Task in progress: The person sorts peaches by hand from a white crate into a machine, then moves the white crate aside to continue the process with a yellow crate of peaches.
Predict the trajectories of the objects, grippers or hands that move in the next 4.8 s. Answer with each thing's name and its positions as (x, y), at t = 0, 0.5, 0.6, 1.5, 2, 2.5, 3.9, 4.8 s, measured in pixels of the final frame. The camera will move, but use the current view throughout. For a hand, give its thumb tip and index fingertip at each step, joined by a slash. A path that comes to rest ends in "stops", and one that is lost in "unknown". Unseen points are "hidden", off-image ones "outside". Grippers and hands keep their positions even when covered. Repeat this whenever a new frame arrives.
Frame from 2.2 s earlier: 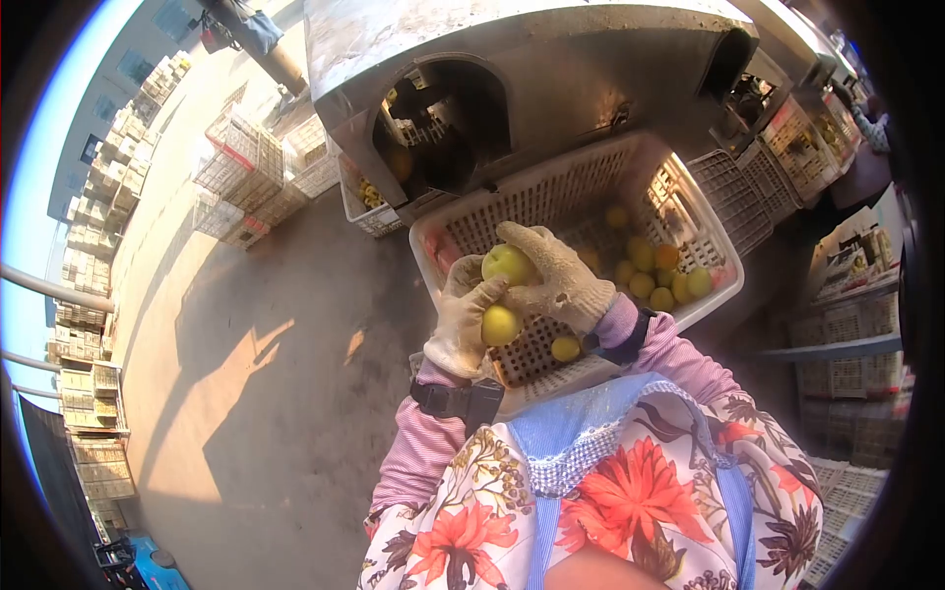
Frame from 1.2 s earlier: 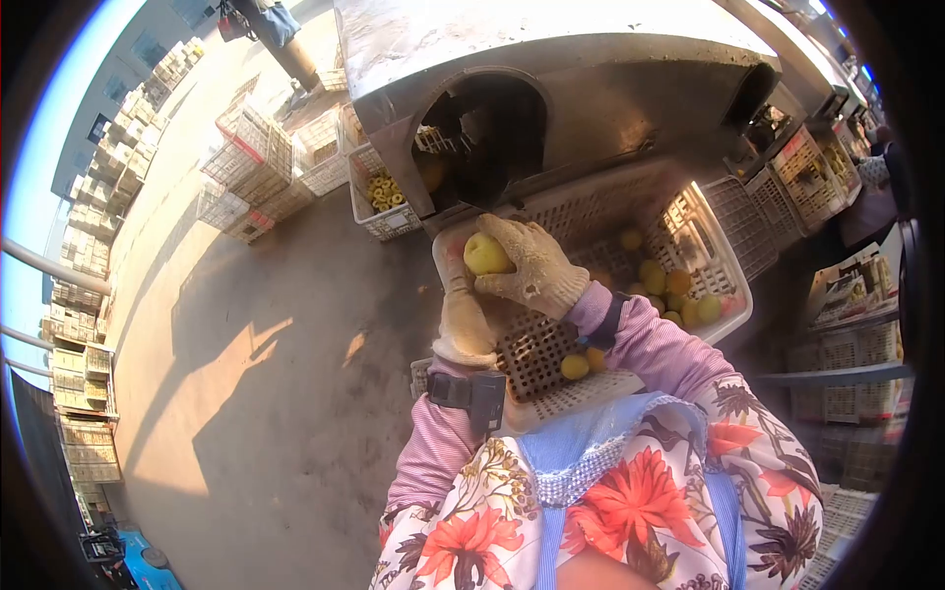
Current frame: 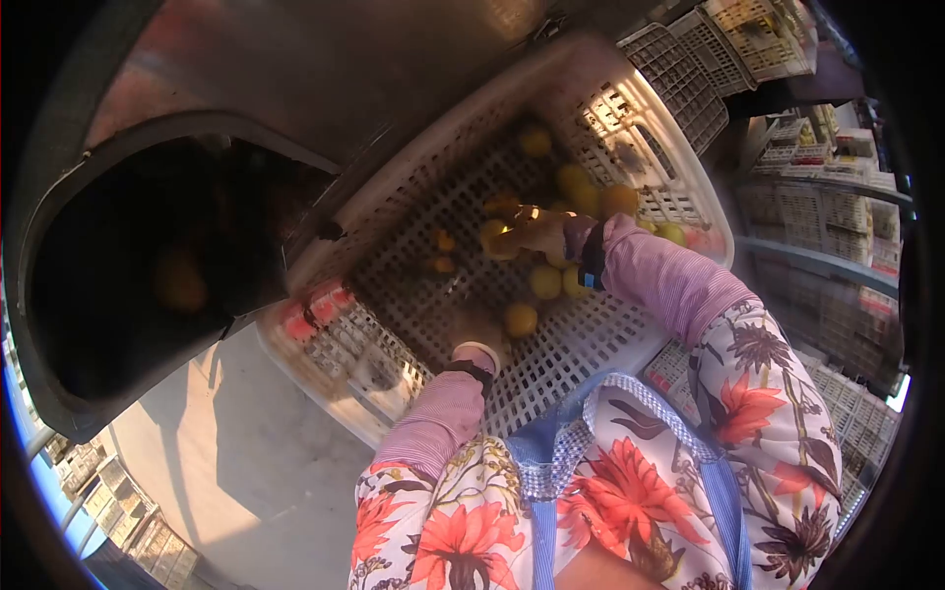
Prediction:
yellow-green peach: (498, 236) (491, 228) (507, 230) (426, 479) hidden hidden hidden hidden
yellow-green peach: (491, 327) (480, 357) (475, 354) (315, 391) (263, 460) (368, 463) (214, 237) hidden
yellow peach: hidden hidden hidden (365, 401) (313, 452) hidden (317, 416) (318, 385)
left hand: (511, 349)/(499, 309) (480, 363)/(460, 338) (475, 352)/(453, 330) (317, 437)/(336, 381) (268, 513)/(268, 437) (327, 505)/(349, 429) (294, 428)/(280, 404) (313, 386)/(314, 346)
right hand: (511, 252)/(502, 228) (507, 202)/(479, 199) (522, 200)/(490, 201) (430, 504)/(384, 439) (177, 304)/(160, 222) (403, 526)/(326, 491) (199, 287)/(180, 240) (343, 431)/(305, 380)

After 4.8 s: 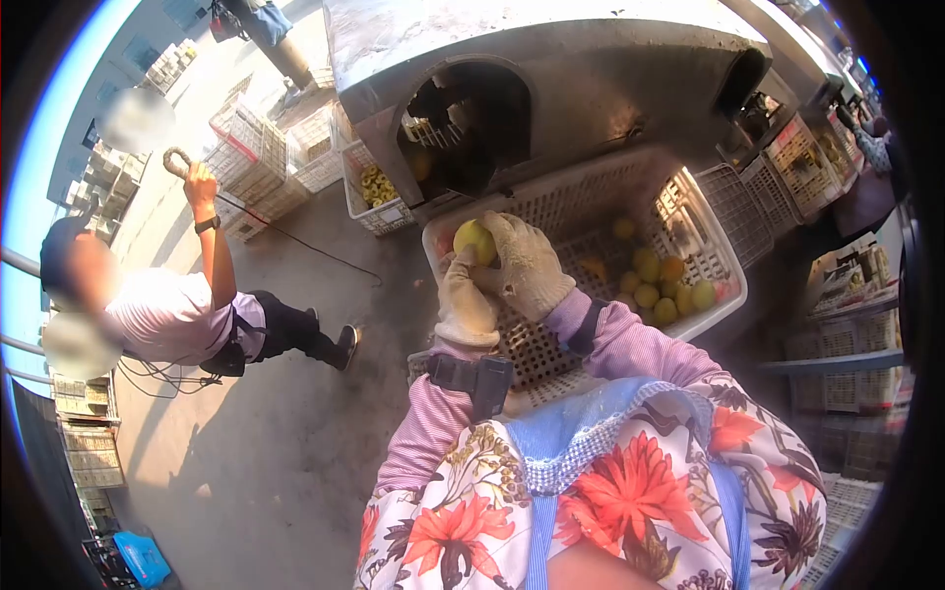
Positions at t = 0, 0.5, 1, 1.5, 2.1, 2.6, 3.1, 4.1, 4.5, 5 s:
yellow peach: (474, 242) (479, 223) (442, 131) hidden hidden hidden hidden hidden hidden hidden
yellow-green peach: hidden hidden hidden (582, 249) (575, 247) (582, 220) (550, 196) hidden hidden hidden
yellow peach: (580, 344) (580, 344) (580, 344) (580, 344) (580, 344) (580, 344) (583, 344) (493, 268) (567, 295) (577, 336)
left hand: (464, 249)/(472, 236) (453, 225)/(465, 207) (434, 250)/(425, 237) (524, 257)/(520, 251) (580, 260)/(575, 244) (570, 241)/(583, 229) (586, 318)/(578, 299) (465, 263)/(490, 250) (580, 292)/(578, 289) (616, 330)/(615, 315)
right hand: (475, 271)/(485, 215) (473, 250)/(490, 192) (437, 145)/(449, 123) (587, 230)/(581, 215) (607, 275)/(602, 260) (572, 250)/(581, 216) (577, 192)/(536, 197) (447, 125)/(461, 111) (631, 300)/(614, 279) (623, 296)/(602, 286)

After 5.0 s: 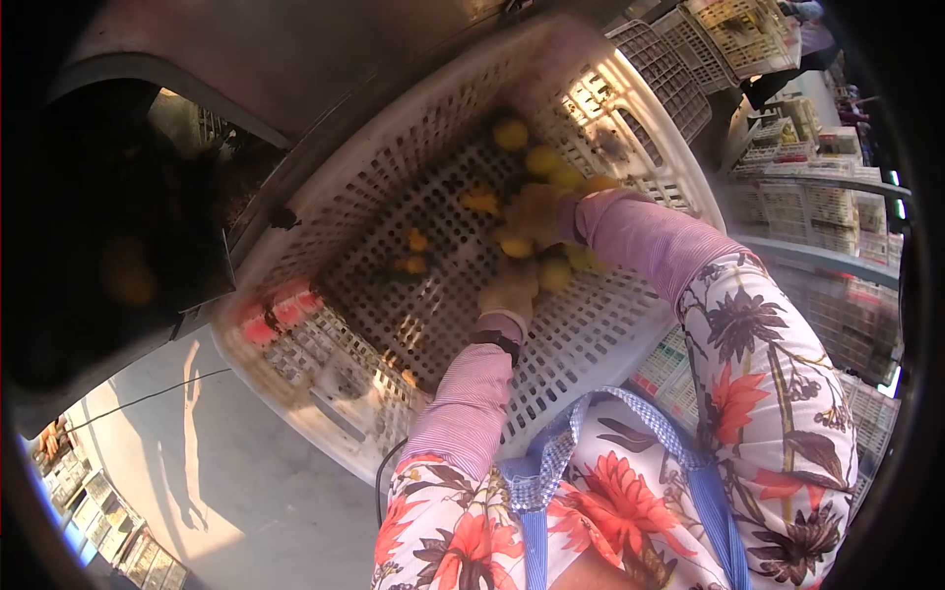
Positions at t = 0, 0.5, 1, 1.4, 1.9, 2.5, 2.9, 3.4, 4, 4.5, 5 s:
yellow peach: (486, 332) (505, 334) (430, 369) (400, 476) (383, 519) (319, 524) (310, 509) (328, 516) (308, 495) (289, 509) (287, 487)
yellow peach: (515, 240) (489, 222) (435, 252) (363, 459) (314, 469) (205, 406) hidden hidden hidden hidden hidden
yellow peach: hidden (527, 246) (435, 327) (396, 409) (396, 470) (316, 475) (299, 458) (351, 529) (145, 264) hidden hidden
yellow-green peach: (515, 288) (508, 293) (380, 326) (338, 446) (335, 495) (266, 499) (257, 489) (290, 485) (267, 469) (241, 466) (230, 477)
left hand: (536, 293)/(529, 266) (512, 297)/(500, 278) (378, 340)/(399, 294) (331, 481)/(347, 397) (286, 508)/(337, 451) (246, 508)/(276, 460) (251, 508)/(274, 456) (286, 504)/(283, 442) (245, 474)/(263, 442) (229, 473)/(241, 432) (222, 498)/(214, 430)
right hand: (536, 245)/(502, 236) (533, 240)/(505, 217) (445, 286)/(415, 217) (362, 503)/(309, 361) (330, 486)/(278, 411) (212, 451)/(189, 329) (103, 313)/(78, 228) (385, 547)/(308, 508) (147, 305)/(139, 203) (316, 553)/(269, 491) (300, 511)/(263, 424)

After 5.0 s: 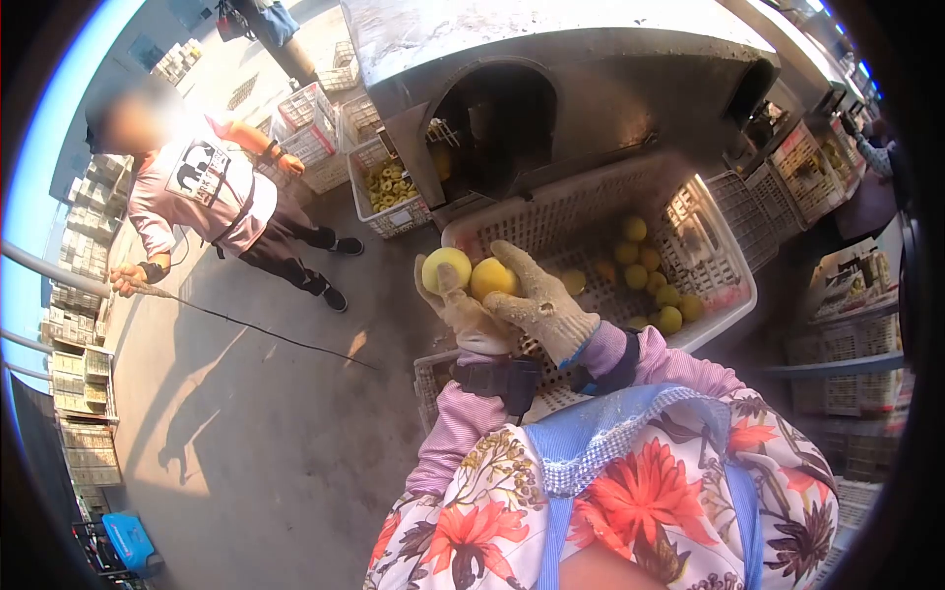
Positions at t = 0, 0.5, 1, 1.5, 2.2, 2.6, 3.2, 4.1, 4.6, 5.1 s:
yellow-green peach: (446, 271) (439, 245) (492, 249) hidden hidden hidden hidden hidden hidden hidden
yellow-green peach: hidden hidden hidden hidden (631, 242) (622, 244) (584, 205) (497, 143) hidden hidden
yellow-orange peach: hidden hidden hidden hidden hidden hidden (599, 250) (457, 241) (479, 240) (519, 248)
yellow-green peach: hidden hidden hidden hidden hidden (573, 249) (554, 252) (408, 272) (432, 261) (465, 261)
pale yellow peach: hidden hidden hidden hidden hidden (579, 274) (570, 303) (447, 317) (462, 314) (492, 310)
left hand: (435, 273)/(442, 255) (403, 260)/(432, 233) (452, 255)/(490, 233) (525, 252)/(531, 257) (589, 275)/(590, 250) (572, 249)/(579, 252) (510, 252)/(561, 231) (376, 287)/(423, 237) (394, 276)/(444, 236) (420, 264)/(470, 245)
right hand: (487, 303)/(498, 250) (452, 151)/(464, 112) (492, 272)/(497, 210) (480, 130)/(482, 106) (638, 257)/(637, 232) (615, 253)/(624, 238) (585, 234)/(577, 174) (490, 173)/(506, 131) (492, 237)/(487, 180) (527, 226)/(510, 212)

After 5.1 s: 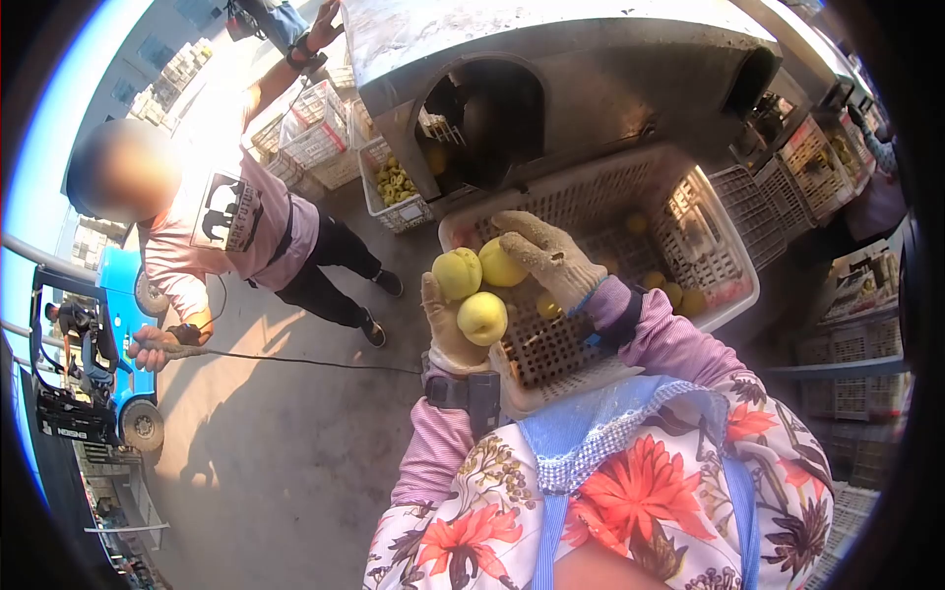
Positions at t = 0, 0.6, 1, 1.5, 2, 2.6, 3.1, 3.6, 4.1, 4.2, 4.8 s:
yellow-green peach: (456, 273) (444, 231) (467, 218) (488, 148) hidden hidden hidden hidden hidden hidden hidden
pale yellow peach: (481, 317) (462, 280) (480, 278) (484, 268) (492, 254) hidden hidden hidden hidden hidden hidden
green peach: hidden hidden hidden hidden hidden hidden hidden hidden (661, 321) (658, 321) (567, 274)
left hand: (414, 277)/(461, 257) (406, 235)/(450, 219) (433, 234)/(468, 216) (445, 228)/(478, 217) (432, 216)/(471, 206) (449, 232)/(458, 225) (572, 292)/(564, 280) (585, 322)/(581, 311) (640, 332)/(648, 312) (642, 331)/(645, 313) (527, 238)/(565, 229)
right hand: (508, 244)/(495, 228) (456, 150)/(474, 120) (477, 221)/(480, 172) (475, 163)/(486, 132) (497, 270)/(471, 205) (460, 151)/(473, 125) (631, 211)/(633, 198) (626, 226)/(625, 224) (655, 300)/(653, 295) (652, 288)/(649, 283) (583, 209)/(587, 160)

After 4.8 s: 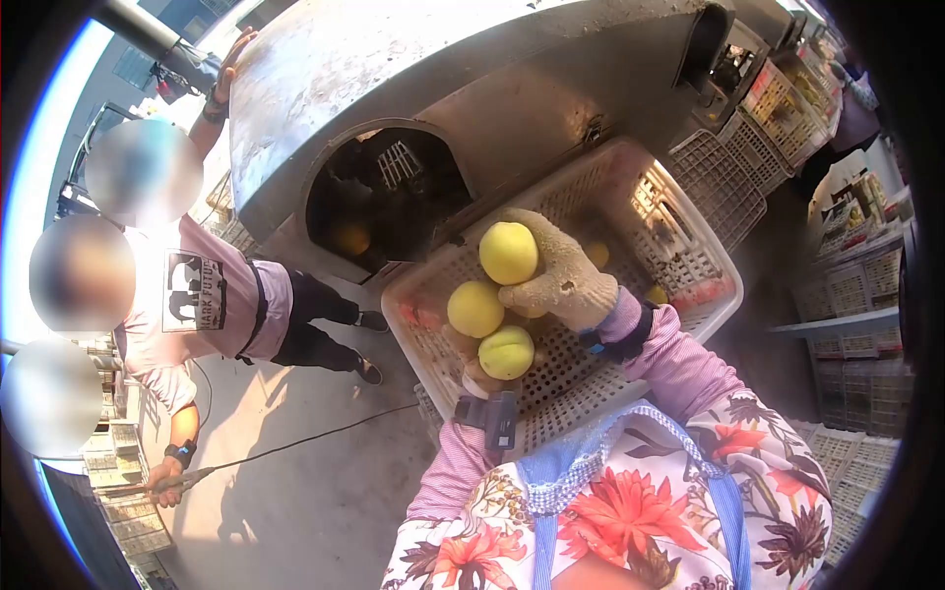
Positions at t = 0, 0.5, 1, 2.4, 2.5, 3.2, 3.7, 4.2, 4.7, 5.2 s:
yellow-green peach: (508, 252) (472, 359) (404, 242) hidden hidden hidden hidden hidden hidden hidden
yellow-green peach: (527, 305) (432, 380) (400, 374) (448, 344) (436, 325) hidden hidden hidden hidden hidden
yellow peach: (475, 308) (384, 405) (358, 394) (403, 359) (389, 352) (383, 351) (415, 361) (380, 225) hidden hidden
green peach: (506, 353) (432, 435) (401, 425) (440, 395) (428, 388) (412, 396) (429, 405) (403, 342) (411, 323) (363, 198)
left hand: (455, 323)/(500, 293) (380, 425)/(421, 370) (346, 413)/(391, 358) (361, 386)/(406, 336) (357, 377)/(400, 326) (385, 375)/(369, 329) (435, 382)/(389, 333) (383, 337)/(392, 308) (408, 325)/(409, 297) (417, 326)/(428, 312)
right hand: (504, 293)/(504, 221) (480, 395)/(466, 319) (400, 281)/(414, 230) (439, 351)/(435, 311) (424, 349)/(429, 289) (361, 267)/(363, 218) (429, 400)/(399, 333) (373, 242)/(387, 210) (421, 359)/(403, 289) (354, 221)/(357, 179)

